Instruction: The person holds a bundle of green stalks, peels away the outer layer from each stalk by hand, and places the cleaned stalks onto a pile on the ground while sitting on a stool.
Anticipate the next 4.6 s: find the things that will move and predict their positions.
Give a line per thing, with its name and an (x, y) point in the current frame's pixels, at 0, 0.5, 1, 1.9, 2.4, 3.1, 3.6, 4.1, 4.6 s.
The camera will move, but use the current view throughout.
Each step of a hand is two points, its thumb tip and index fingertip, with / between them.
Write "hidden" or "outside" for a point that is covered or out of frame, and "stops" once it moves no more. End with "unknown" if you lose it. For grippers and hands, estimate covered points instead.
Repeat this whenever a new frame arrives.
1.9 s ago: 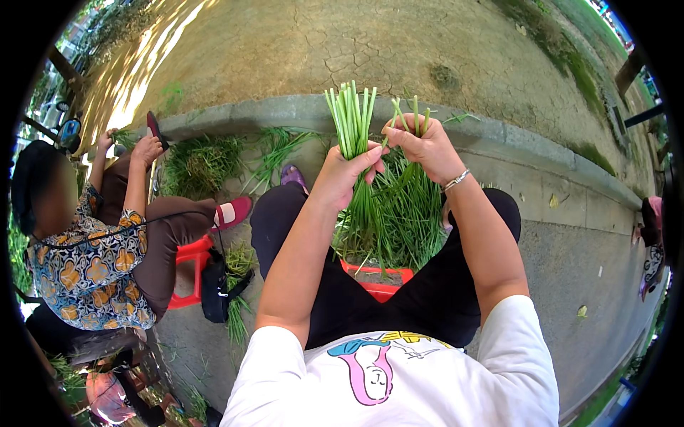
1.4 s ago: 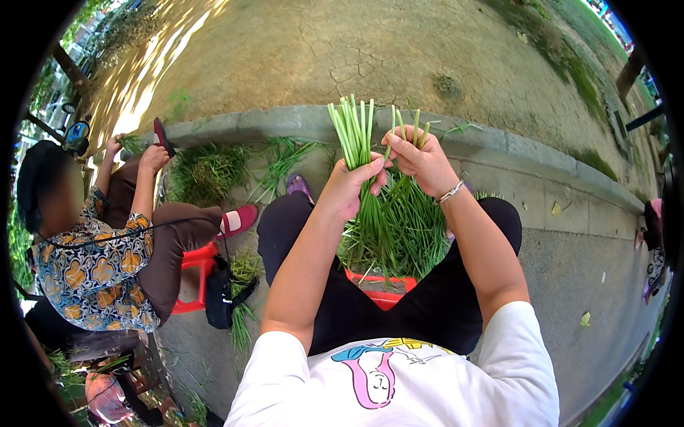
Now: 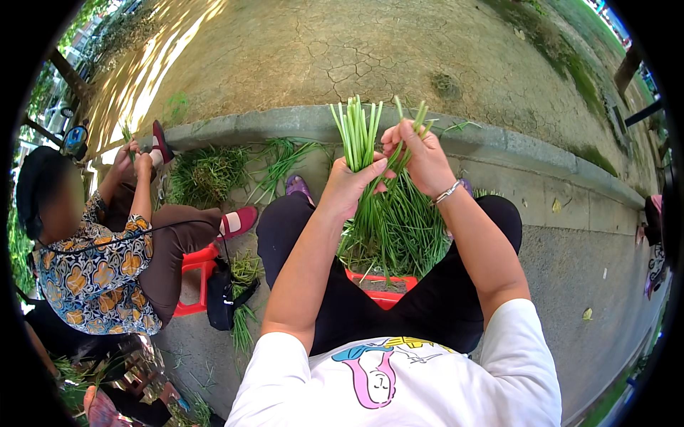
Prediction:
large bundle of green stalks: (361, 162) (362, 163) (358, 165) (360, 164) (345, 160) (341, 160) (341, 160) (338, 159) (331, 157)
small bunch of green stalks: (407, 143) (453, 125) (429, 142) (426, 146) (414, 157) (408, 161) (403, 166) (412, 163) (415, 166)
left hand: (384, 161)/(386, 158) (385, 162)/(388, 166) (381, 155)/(388, 158) (387, 164)/(390, 161) (369, 149)/(369, 147) (365, 147)/(362, 144) (365, 148)/(359, 144) (361, 146)/(361, 142) (350, 143)/(353, 137)
right hand: (406, 120)/(396, 137) (434, 108)/(437, 118) (408, 128)/(412, 133) (402, 134)/(399, 142) (387, 160)/(390, 168) (382, 180)/(392, 176) (382, 181)/(384, 179) (391, 174)/(391, 172) (395, 176)/(392, 178)

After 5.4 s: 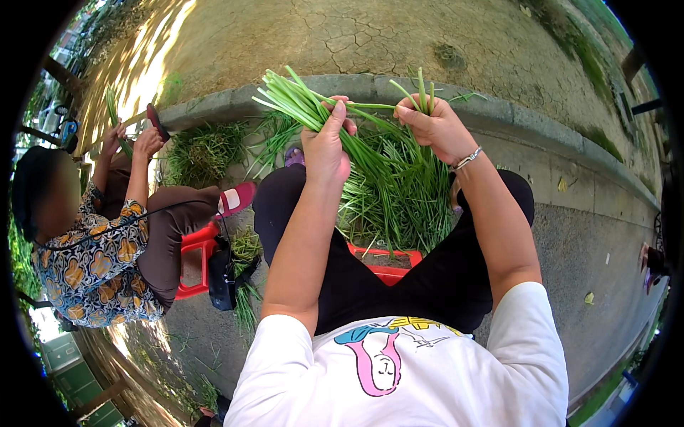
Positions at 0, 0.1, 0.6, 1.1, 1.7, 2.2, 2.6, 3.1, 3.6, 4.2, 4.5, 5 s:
large bundle of green stalks: (324, 125) (319, 126) (301, 124) (347, 132) (362, 137) stops
small bunch of green stalks: (426, 115) (433, 110) (484, 94) (443, 111) (432, 114) (430, 119) (430, 120) (429, 120) (430, 121) (428, 122) stops
left hand: (340, 103)/(340, 101) (329, 101)/(329, 99) (311, 99)/(310, 96) (373, 127)/(379, 123) (392, 138)/(397, 135) stops
right hand: (401, 111)/(401, 116) (411, 102)/(409, 108) (459, 82)/(461, 79) (416, 102)/(417, 107) (408, 106)/(402, 113) (402, 126)/(402, 131) stops

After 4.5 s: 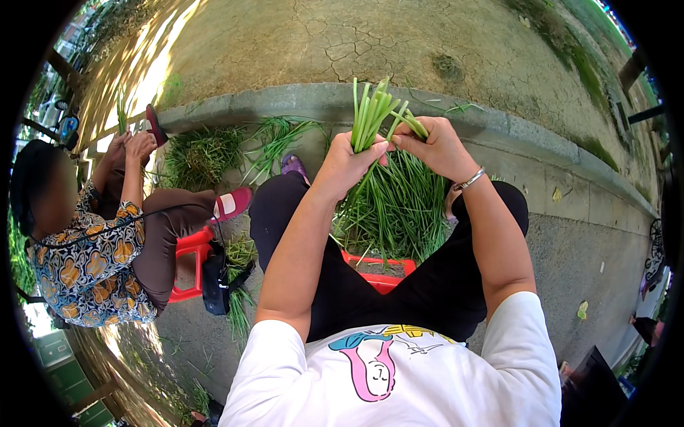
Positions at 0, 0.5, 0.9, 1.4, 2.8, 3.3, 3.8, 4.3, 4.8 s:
large bundle of green stalks: (361, 146) (361, 146) (361, 147) (359, 147) (354, 144) (349, 142) (340, 139) (356, 144) (355, 144)
small bunch of green stalks: (422, 133) (421, 135) (420, 137) (424, 136) (422, 134) (436, 128) (457, 116) (445, 116) (462, 108)
left hand: (386, 148)/(389, 147) (387, 145)/(390, 145) (387, 147)/(388, 146) (389, 148)/(387, 146) (386, 146)/(376, 139) (383, 141)/(373, 137) (374, 134)/(367, 133) (387, 145)/(381, 143) (387, 145)/(382, 144)
right hand: (396, 140)/(399, 140) (396, 140)/(398, 139) (398, 140)/(399, 137) (399, 140)/(401, 136) (396, 131)/(398, 130) (412, 123)/(412, 123) (432, 110)/(432, 112) (414, 106)/(416, 110) (435, 97)/(439, 100)

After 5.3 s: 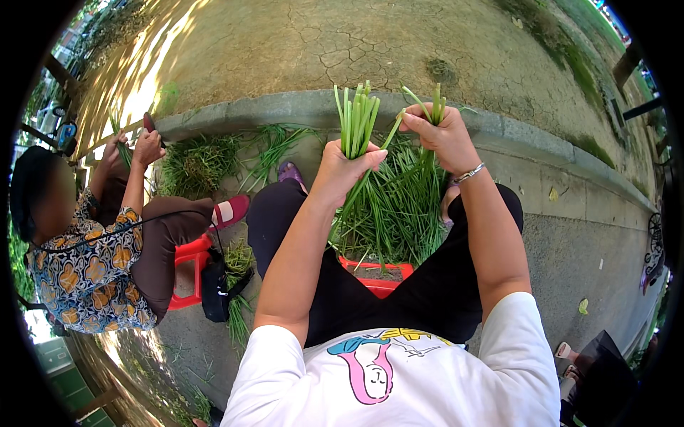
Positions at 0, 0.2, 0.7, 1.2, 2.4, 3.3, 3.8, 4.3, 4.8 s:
small bunch of green stalks: (435, 125) (437, 125) (439, 124) (437, 123) (437, 126) (423, 133) (420, 137) stops
right hand: (407, 117)/(403, 120) (409, 118)/(405, 120) (412, 117)/(405, 120) (410, 118)/(404, 119) (412, 123)/(408, 127) (394, 134)/(400, 141) (392, 147)/(395, 149) (393, 145)/(393, 148) (394, 143)/(394, 139)

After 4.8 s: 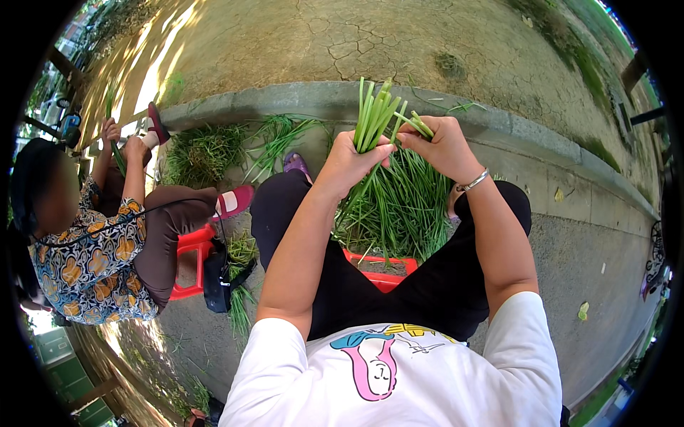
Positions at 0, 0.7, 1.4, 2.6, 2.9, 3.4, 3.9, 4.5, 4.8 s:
small bunch of green stalks: (427, 135) (418, 140) (438, 125) (448, 123) (447, 124) (444, 121) (424, 130) (418, 130) (416, 131)
left hand: (391, 150)/(391, 148) (392, 149)/(391, 146) (393, 148)/(387, 143) (392, 148)/(384, 143) (391, 150)/(380, 145) (389, 148)/(380, 144) (385, 138)/(386, 140) (385, 137)/(386, 139) (391, 140)/(394, 143)
right hand: (403, 137)/(404, 133) (402, 141)/(409, 139) (415, 120)/(420, 124) (421, 113)/(414, 112) (424, 112)/(412, 114) (425, 104)/(412, 113) (409, 110)/(406, 132) (406, 111)/(392, 125) (398, 115)/(391, 123)

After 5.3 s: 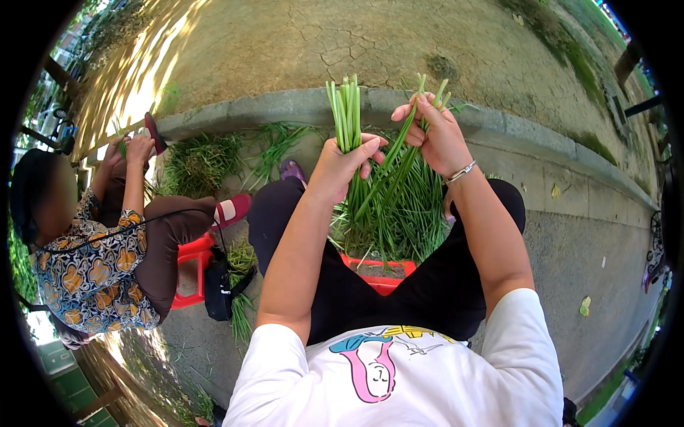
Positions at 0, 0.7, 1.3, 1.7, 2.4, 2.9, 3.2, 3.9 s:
large bundle of green stalks: (349, 145) (360, 147) (362, 150) (368, 151) (345, 144) (337, 144) (354, 148) (341, 144)
small bunch of green stalks: (423, 124) (420, 124) (400, 139) (412, 136) (430, 122) (438, 124) (416, 131) (409, 141)
left hand: (379, 143)/(383, 143) (379, 149)/(385, 150) (381, 152)/(383, 151) (387, 149)/(392, 148) (368, 134)/(367, 137) (363, 134)/(364, 135) (383, 144)/(381, 142) (363, 134)/(366, 134)
right hand: (421, 97)/(414, 104) (404, 103)/(405, 113) (372, 132)/(372, 132) (388, 130)/(384, 130) (414, 106)/(418, 110) (429, 104)/(421, 106) (395, 125)/(396, 130) (388, 140)/(386, 145)

